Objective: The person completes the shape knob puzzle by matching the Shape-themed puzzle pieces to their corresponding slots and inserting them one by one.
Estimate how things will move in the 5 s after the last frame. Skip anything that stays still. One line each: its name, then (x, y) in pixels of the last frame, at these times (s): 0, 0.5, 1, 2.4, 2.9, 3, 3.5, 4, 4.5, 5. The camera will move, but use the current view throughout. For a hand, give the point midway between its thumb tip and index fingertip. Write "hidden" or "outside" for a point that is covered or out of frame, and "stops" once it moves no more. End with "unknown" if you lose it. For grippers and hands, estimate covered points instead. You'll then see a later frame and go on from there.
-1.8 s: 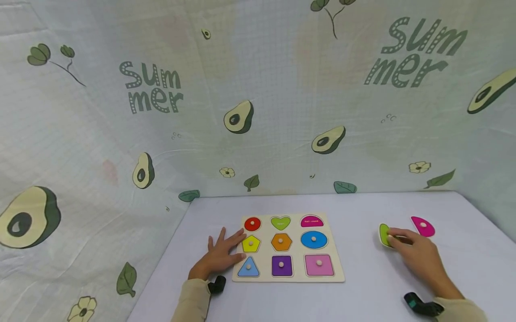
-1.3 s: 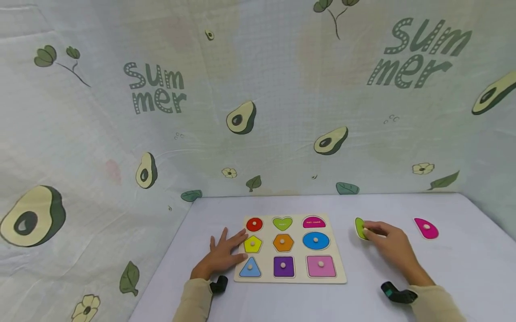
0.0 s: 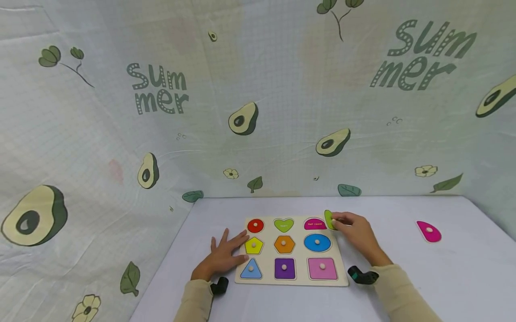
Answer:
green heart puzzle piece: (329, 219) (316, 216) (301, 216) (284, 224) stops
right hand: (336, 221) (322, 217) (307, 218) (286, 226) (283, 226) (282, 226) (283, 224) (295, 222) (309, 226) (324, 226)

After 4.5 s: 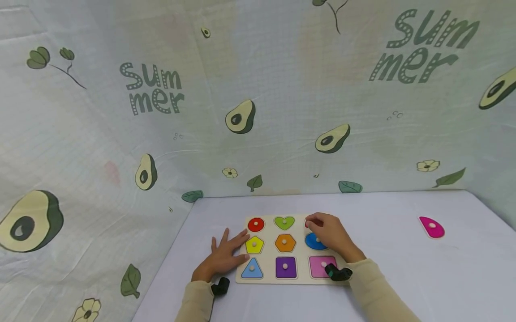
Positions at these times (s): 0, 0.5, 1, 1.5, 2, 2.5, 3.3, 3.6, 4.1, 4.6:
magenta semicircle puzzle piece: (432, 227) (432, 227) (432, 227) (432, 227) (432, 227) (431, 226) (430, 225) (430, 225) (428, 224) (406, 217)
right hand: (310, 224) (324, 224) (344, 223) (364, 223) (393, 222) (419, 224) (443, 228) (443, 230) (443, 226) (417, 219)

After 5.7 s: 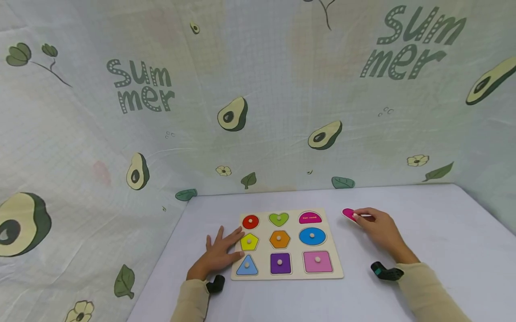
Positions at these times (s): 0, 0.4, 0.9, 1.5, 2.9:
magenta semicircle puzzle piece: (352, 216) (333, 215) (318, 214) (311, 215) (309, 217)
right hand: (358, 217) (340, 217) (326, 216) (316, 216) (313, 218)

